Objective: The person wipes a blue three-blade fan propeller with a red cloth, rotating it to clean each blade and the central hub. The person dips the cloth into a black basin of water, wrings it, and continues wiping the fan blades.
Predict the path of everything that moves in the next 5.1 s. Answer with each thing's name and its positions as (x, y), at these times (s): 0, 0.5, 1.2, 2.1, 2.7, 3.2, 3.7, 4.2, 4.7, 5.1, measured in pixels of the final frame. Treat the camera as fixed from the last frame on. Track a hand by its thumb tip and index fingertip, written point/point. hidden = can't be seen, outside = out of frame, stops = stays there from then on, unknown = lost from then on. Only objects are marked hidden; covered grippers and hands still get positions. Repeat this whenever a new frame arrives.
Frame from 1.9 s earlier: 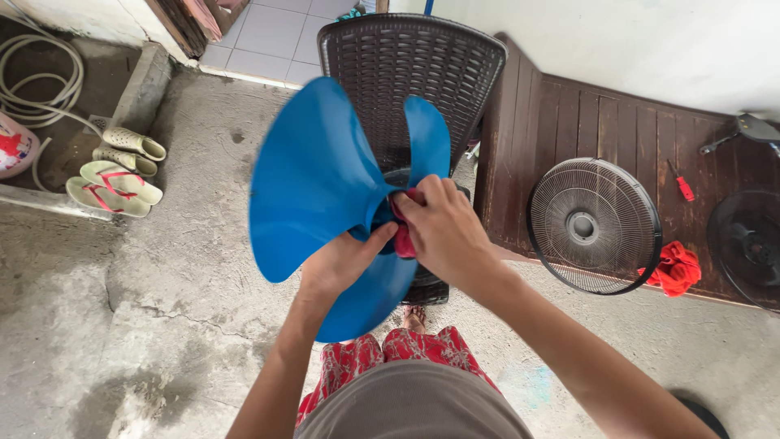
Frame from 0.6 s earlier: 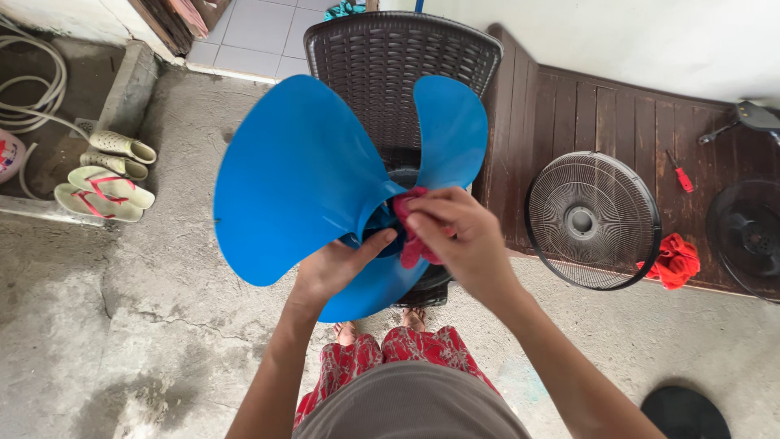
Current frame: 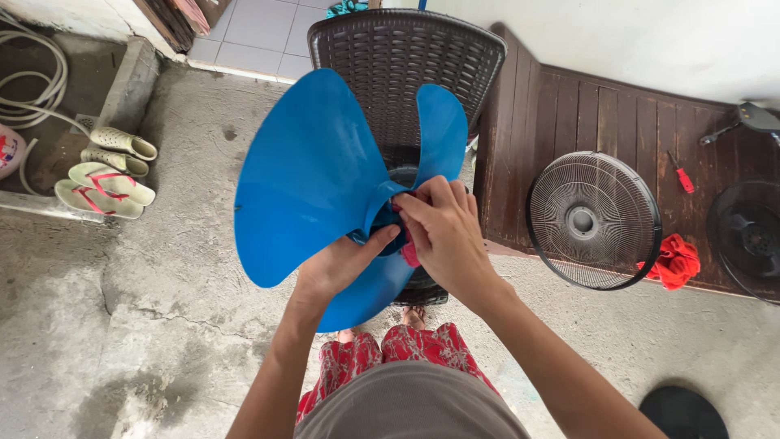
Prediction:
blue three-blade fan propeller: (378, 212) (384, 216) (380, 219) (377, 215) (343, 207) (374, 210) (375, 200) (377, 193) (380, 189) (383, 194)
dark red cloth: (411, 248) (431, 214) (495, 222) (420, 274) (476, 193) (410, 229) (424, 227) (413, 200) (418, 200) (427, 230)
left hand: (397, 231)/(384, 210) (404, 236)/(390, 211) (380, 234)/(370, 214) (395, 229)/(375, 223) (342, 216)/(333, 204) (374, 216)/(367, 209) (378, 214)/(370, 205) (381, 208)/(371, 198) (391, 215)/(374, 200) (393, 212)/(381, 199)
right hand: (404, 215)/(395, 203) (421, 226)/(407, 203) (521, 177)/(499, 181) (413, 236)/(404, 196) (492, 171)/(473, 142) (413, 236)/(394, 199) (409, 214)/(395, 181) (405, 213)/(395, 169) (417, 208)/(407, 181) (424, 206)/(410, 185)

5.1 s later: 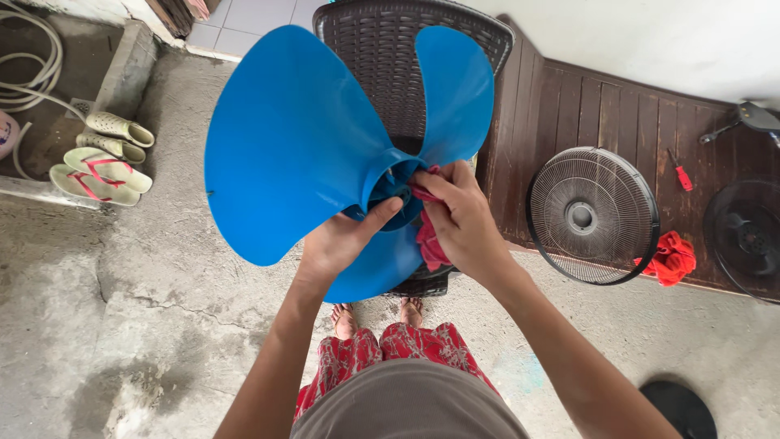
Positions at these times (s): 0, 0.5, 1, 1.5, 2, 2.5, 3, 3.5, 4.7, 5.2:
blue three-blade fan propeller: (386, 187) (370, 186) (383, 191) (374, 178) (373, 180) (389, 191) (387, 199) (380, 195) (376, 192) (383, 180)
dark red cloth: (430, 223) (484, 232) (412, 205) (405, 242) (449, 205) (427, 229) (428, 239) (431, 223) (447, 247) (440, 250)
left hand: (397, 205)/(384, 191) (364, 193)/(357, 183) (390, 205)/(372, 218) (379, 186)/(363, 188) (375, 182)/(366, 181) (396, 195)/(382, 192) (394, 200)/(381, 201) (383, 194)/(374, 189) (379, 192)/(371, 191) (390, 182)/(379, 189)
right hand: (428, 199)/(414, 178) (509, 173)/(476, 179) (415, 238)/(410, 218) (407, 213)/(410, 208) (451, 192)/(434, 166) (421, 222)/(416, 191) (421, 221)/(409, 189) (420, 222)/(411, 204) (425, 219)/(407, 204) (420, 211)/(410, 197)

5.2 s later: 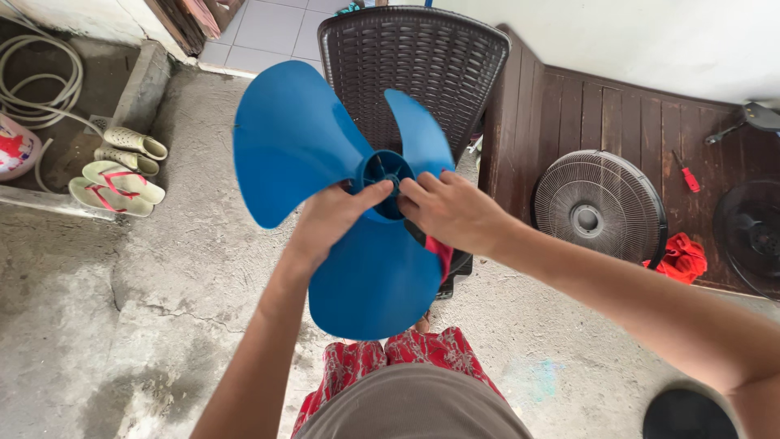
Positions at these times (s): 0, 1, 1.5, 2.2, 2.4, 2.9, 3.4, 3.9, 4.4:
blue three-blade fan propeller: (381, 182) (362, 152) (319, 151) (340, 178) (350, 175) (352, 174) (295, 174) (342, 176) (357, 177)
dark red cloth: (439, 250) (364, 281) (389, 257) (423, 214) (420, 250) (406, 222) (439, 155) (442, 180) (428, 184)
left hand: (388, 183)/(379, 191) (358, 167)/(340, 130) (237, 175)/(297, 126) (269, 222)/(325, 117) (311, 188)/(332, 127) (363, 190)/(346, 168) (303, 188)/(270, 145) (342, 195)/(331, 171) (354, 197)/(372, 200)
right hand: (419, 212)/(409, 199) (365, 203)/(370, 189) (454, 155)/(436, 152) (405, 185)/(376, 127) (392, 182)/(354, 149) (390, 157)/(377, 140) (446, 124)/(424, 115) (440, 158)/(447, 150) (420, 146)/(406, 120)

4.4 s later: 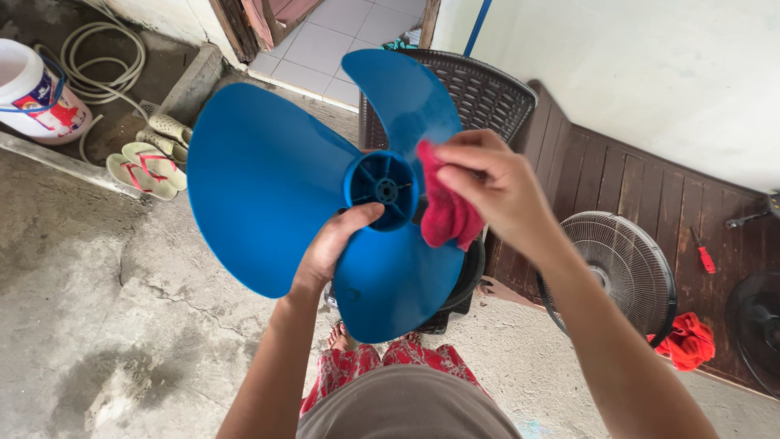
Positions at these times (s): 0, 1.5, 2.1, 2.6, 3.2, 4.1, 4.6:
blue three-blade fan propeller: (381, 190) (377, 188) (391, 199) (396, 210) (393, 197) (401, 208) (404, 226)
dark red cloth: (446, 205) (475, 173) (412, 203) (429, 215) (422, 201) (429, 217) (432, 241)
left hand: (376, 207)/(391, 213) (376, 211)/(387, 211) (394, 216)/(402, 215) (388, 236)/(395, 235) (396, 227)/(393, 158) (401, 236)/(400, 186) (398, 246)/(397, 196)
right hand: (445, 170)/(437, 145) (493, 159)/(480, 143) (416, 201)/(411, 190) (423, 210)/(416, 199) (417, 214)/(408, 176) (427, 213)/(420, 195) (433, 231)/(414, 218)

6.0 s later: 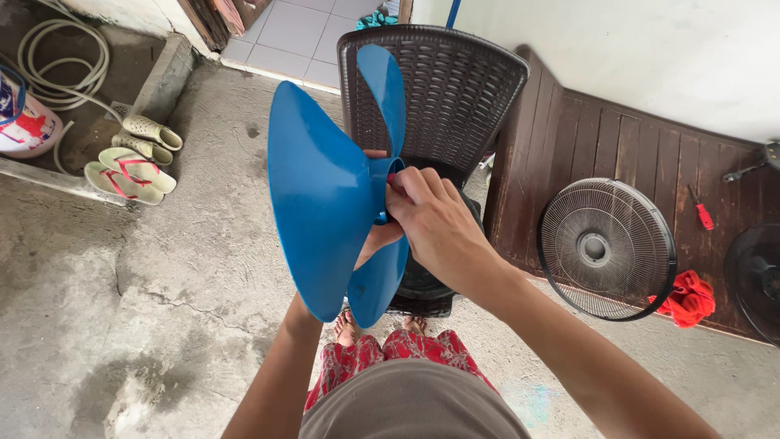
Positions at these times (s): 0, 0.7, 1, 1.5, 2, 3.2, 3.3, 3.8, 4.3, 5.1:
blue three-blade fan propeller: (381, 191) (385, 186) (383, 195) (362, 195) (351, 183) (359, 173) (362, 174) (317, 161) (339, 172) (365, 188)
dark red cloth: (392, 179) (459, 150) (441, 144) (373, 198) (401, 222) (438, 228) (442, 225) (429, 204) (484, 161) (462, 201)
left hand: (393, 224)/(397, 198) (400, 208)/(392, 172) (396, 214)/(386, 186) (378, 224)/(371, 209) (337, 176)/(354, 177) (350, 171)/(367, 171) (345, 170)/(365, 168) (303, 163)/(319, 152) (333, 174)/(348, 174) (357, 188)/(370, 166)
right hand: (404, 221)/(381, 189) (506, 119)/(483, 97) (490, 71)/(468, 54) (382, 214)/(377, 205) (377, 273)/(372, 266) (432, 176)/(427, 197) (447, 168)/(430, 196) (423, 198)/(418, 194) (501, 159)/(476, 173) (496, 182)/(474, 172)

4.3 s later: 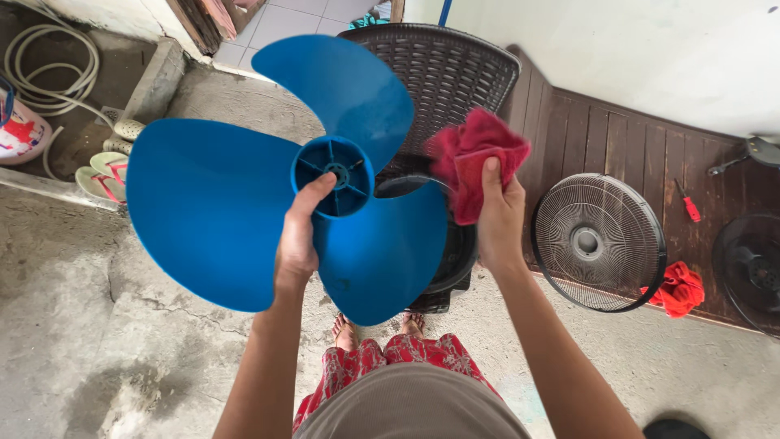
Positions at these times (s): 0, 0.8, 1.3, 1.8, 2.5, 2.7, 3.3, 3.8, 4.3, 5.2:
blue three-blade fan propeller: (331, 176) (358, 191) (371, 195) (363, 196) (371, 196) (358, 192) (363, 178) (370, 191) (332, 185) (336, 198)
dark red cloth: (477, 161) (456, 201) (406, 220) (404, 222) (410, 209) (396, 209) (397, 203) (402, 224) (435, 234) (407, 234)
left hand: (325, 178)/(340, 177) (350, 192)/(362, 169) (364, 190)/(370, 174) (355, 189)/(372, 187) (383, 209)/(363, 180) (367, 197)/(353, 186) (366, 185)/(354, 160) (373, 196)/(362, 184) (311, 179)/(340, 176) (314, 191)/(333, 189)
right hand: (494, 159)/(469, 173) (490, 182)/(467, 172) (407, 244)/(411, 219) (402, 243)/(397, 217) (401, 249)/(399, 237) (392, 248)/(387, 235) (401, 237)/(398, 222) (397, 238)/(389, 232) (469, 210)/(440, 201) (454, 220)/(460, 207)

